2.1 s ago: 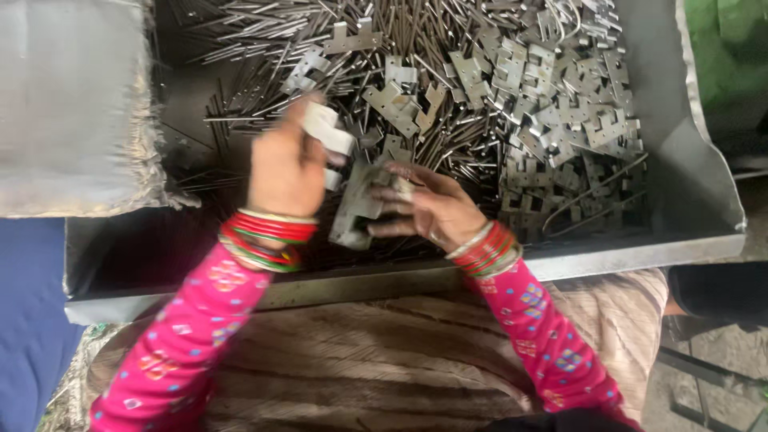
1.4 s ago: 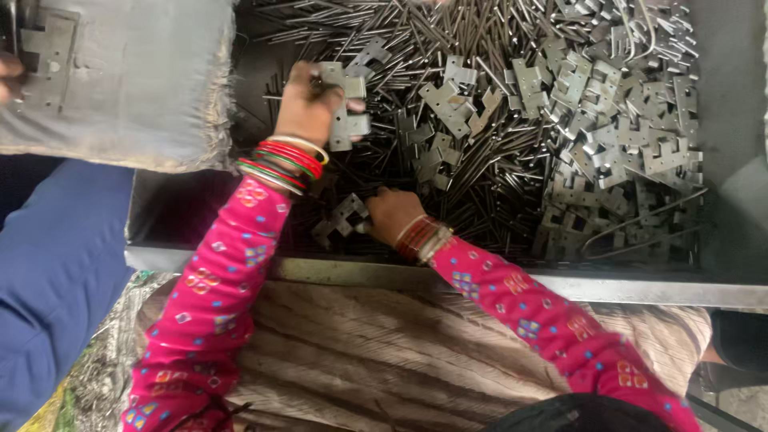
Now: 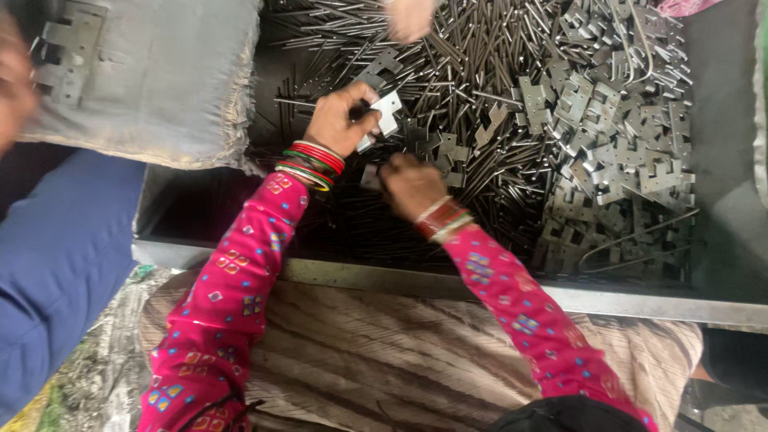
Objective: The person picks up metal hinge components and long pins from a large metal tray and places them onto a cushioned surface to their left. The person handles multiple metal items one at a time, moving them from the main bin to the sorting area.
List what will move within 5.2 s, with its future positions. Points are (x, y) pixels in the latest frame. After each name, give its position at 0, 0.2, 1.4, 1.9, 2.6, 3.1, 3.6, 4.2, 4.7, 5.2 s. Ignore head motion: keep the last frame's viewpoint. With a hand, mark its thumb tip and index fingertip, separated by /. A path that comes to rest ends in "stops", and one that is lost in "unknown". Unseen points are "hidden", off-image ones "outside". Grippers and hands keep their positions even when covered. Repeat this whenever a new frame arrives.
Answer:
notched steel hinge leaf: (380, 118) (384, 106) (139, 48) (139, 48) (139, 48) (139, 48) (139, 48) hidden hidden hidden
notched steel hinge leaf: (373, 176) (455, 162) hidden hidden hidden hidden hidden hidden hidden hidden
notched steel hinge leaf: hidden hidden hidden (507, 193) (391, 192) (503, 190) (443, 162) (405, 100) (267, 70) (127, 40)
notched steel hinge leaf: hidden hidden hidden hidden (351, 165) (387, 99) (434, 167) (402, 103) (265, 73) (127, 42)
left hand: (375, 115)/(373, 105) (384, 97)/(384, 92) (303, 77)/(293, 64) (318, 167)/(318, 165) (334, 157)/(337, 154) (374, 92)/(384, 90) (418, 169)/(419, 150) (385, 136)/(399, 95) (191, 44)/(165, 58) (360, 247)/(361, 240)
right hand: (390, 185)/(389, 176) (471, 151)/(471, 141) (566, 197)/(575, 195) (499, 176)/(479, 172) (405, 205)/(404, 189) (510, 158)/(493, 154) (481, 194)/(488, 181) (552, 186)/(577, 185) (536, 202)/(548, 195) (550, 193)/(562, 185)

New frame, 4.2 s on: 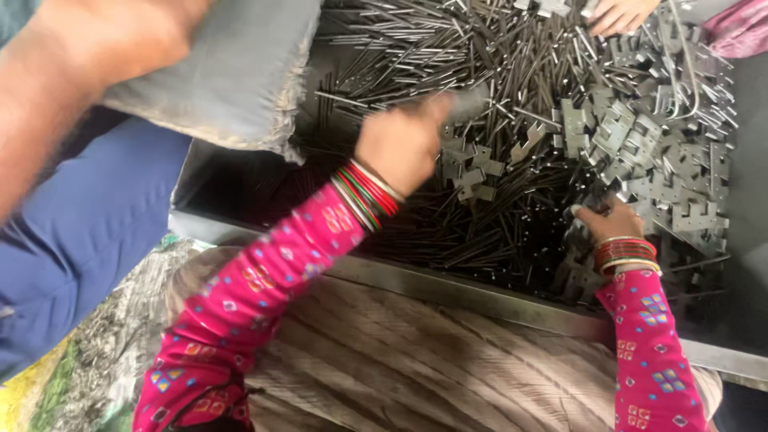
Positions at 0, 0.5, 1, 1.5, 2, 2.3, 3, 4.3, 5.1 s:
notched steel hinge leaf: (462, 106) (332, 58) (202, 10) stops
notched steel hinge leaf: (458, 108) (330, 60) (202, 12) stops
notched steel hinge leaf: hidden hidden (447, 153) (455, 155) (453, 152) (438, 130) (450, 65) (251, 5) (251, 5)
notched steel hinge leaf: hidden hidden (598, 219) (603, 204) (504, 197) (604, 223) (460, 61) (254, 4) (254, 4)
notched steel hinge leaf: hidden hidden hidden hidden hidden hidden hidden (464, 160) (453, 95)
notched steel hinge leaf: hidden hidden hidden hidden hidden hidden hidden (574, 196) (638, 195)
left hand: (427, 138)/(448, 99) (250, 23)/(223, 33) (379, 244)/(380, 238) (451, 170)/(460, 167) (441, 133)/(436, 110) (426, 125)/(435, 95) (419, 97)/(430, 57) (459, 161)/(464, 155) (429, 116)/(453, 86)
right hand: (578, 210)/(604, 213) (562, 224)/(574, 219) (578, 217)/(591, 211) (618, 190)/(589, 181) (488, 204)/(501, 197) (624, 198)/(611, 196) (550, 212)/(567, 198) (557, 189)/(550, 197) (678, 171)/(652, 175)

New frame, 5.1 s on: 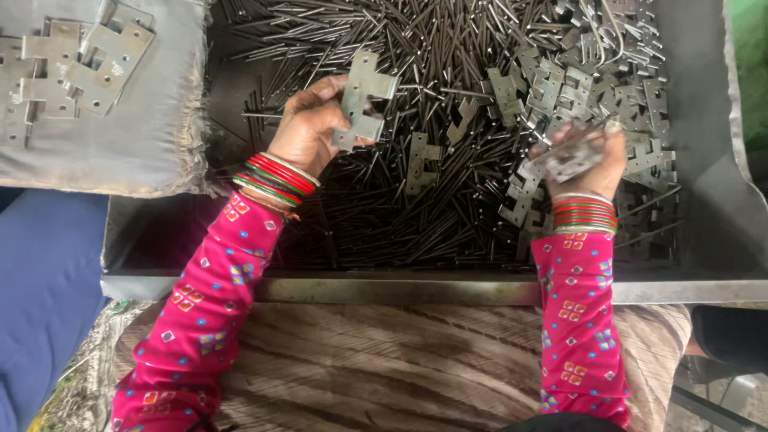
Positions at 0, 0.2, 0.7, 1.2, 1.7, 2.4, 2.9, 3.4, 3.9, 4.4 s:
notched steel hinge leaf: (364, 98) (393, 138) (362, 92) (247, 73) (121, 51) (121, 51) hidden hidden hidden hidden
notched steel hinge leaf: (574, 154) (503, 174) (366, 92) (250, 72) (124, 51) (124, 51) hidden hidden hidden hidden
notched steel hinge leaf: (421, 163) (421, 163) (421, 163) (421, 163) (421, 163) (443, 193) (354, 137) (324, 74) (119, 74) (119, 74)
notched steel hinge leaf: hidden hidden hidden (532, 180) (592, 161) (473, 161) (538, 171) (328, 73) (122, 74) (122, 74)
left hand: (345, 125)/(361, 90) (393, 142)/(397, 121) (334, 120)/(336, 88) (127, 64)/(102, 24) (391, 166)/(396, 153) (442, 203)/(434, 186) (342, 115)/(359, 121) (311, 122)/(302, 94) (248, 86)/(210, 52) (462, 145)/(448, 130)
right hand: (604, 122)/(582, 131) (496, 153)/(479, 152) (511, 178)/(540, 166) (517, 193)/(543, 186) (604, 150)/(600, 148) (469, 175)/(482, 163) (529, 145)/(523, 142) (474, 193)/(479, 167) (516, 193)/(531, 176) (518, 183)/(529, 164)

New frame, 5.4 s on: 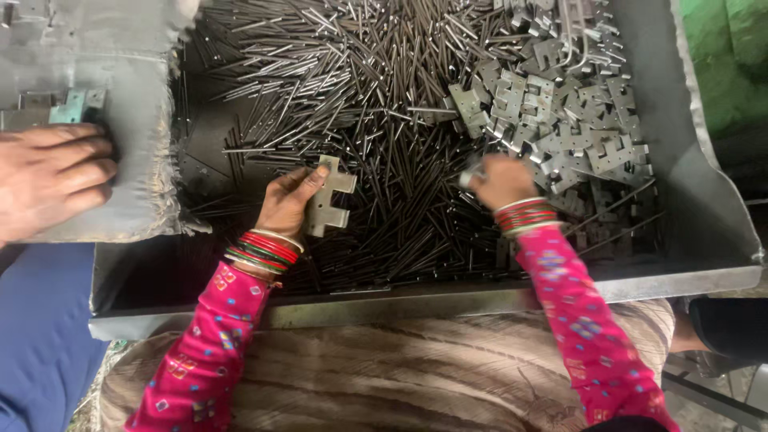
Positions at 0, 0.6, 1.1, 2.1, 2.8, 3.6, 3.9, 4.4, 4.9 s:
tarnished steel hinge leaf: (328, 196) (310, 179) (374, 200) hidden hidden hidden hidden hidden hidden
notched steel hinge leaf: (476, 172) (547, 169) (379, 196) hidden hidden hidden hidden hidden hidden
notched steel hinge leaf: hidden hidden hidden hidden hidden (372, 214) (386, 226) (475, 184) (447, 189)
left hand: (320, 174)/(327, 181) (294, 158)/(310, 159) (368, 219)/(364, 190) outside (22, 198)/(53, 196) (221, 193)/(219, 194) (128, 205)/(126, 201) outside/(5, 156) (238, 195)/(222, 171)
right hand: (473, 178)/(485, 175) (556, 140)/(544, 141) (421, 213)/(415, 196) (495, 189)/(522, 186) (498, 190)/(527, 189) (368, 223)/(370, 205) (369, 250)/(374, 231) (479, 145)/(460, 159) (422, 189)/(415, 185)

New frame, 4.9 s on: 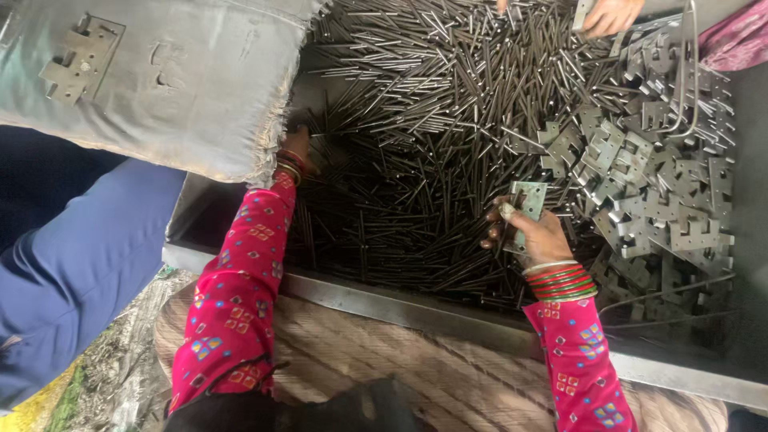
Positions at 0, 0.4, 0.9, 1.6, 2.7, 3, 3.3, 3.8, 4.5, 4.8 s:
notched steel hinge leaf: (523, 216) (526, 216) (507, 207) (426, 152) (179, 86) (179, 86) (179, 86) (179, 86) (179, 86) hidden
notched steel hinge leaf: hidden (378, 118) (499, 207) (419, 160) (174, 91) (174, 91) (174, 91) (174, 91) (174, 91) hidden
notched steel hinge leaf: hidden hidden hidden hidden (607, 191) (650, 224) (554, 208) (479, 250) (482, 239) (583, 198)
left hand: (311, 161)/(303, 135) (361, 124)/(356, 98) (502, 246)/(504, 202) (402, 173)/(413, 154) (299, 241)/(287, 233) (273, 235)/(270, 228) (292, 221)/(289, 202) (290, 262)/(334, 192) (346, 211)/(344, 192) (466, 221)/(462, 182)
right hand: (507, 210)/(499, 203) (504, 211)/(498, 200) (530, 192)/(507, 187) (605, 209)/(655, 204) (631, 195)/(627, 205) (680, 207)/(667, 203) (535, 212)/(526, 208) (466, 271)/(479, 247) (468, 253)/(481, 238) (563, 197)/(592, 188)

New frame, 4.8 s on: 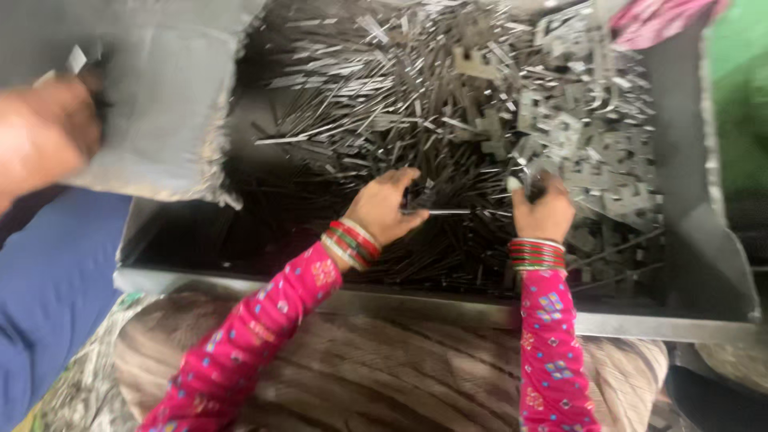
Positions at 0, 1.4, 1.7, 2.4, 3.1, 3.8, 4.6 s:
left hand: (424, 210)/(415, 174) (301, 218)/(316, 205) (244, 224)/(267, 209) (225, 211)/(253, 196) (249, 202)/(282, 194) (297, 200)/(327, 199) (479, 202)/(471, 188)
right hand: (515, 185)/(540, 174) (497, 290)/(477, 287) (525, 278)/(512, 285) (519, 279)/(508, 288) (520, 281)/(512, 282) (470, 290)/(459, 295) (525, 222)/(550, 201)

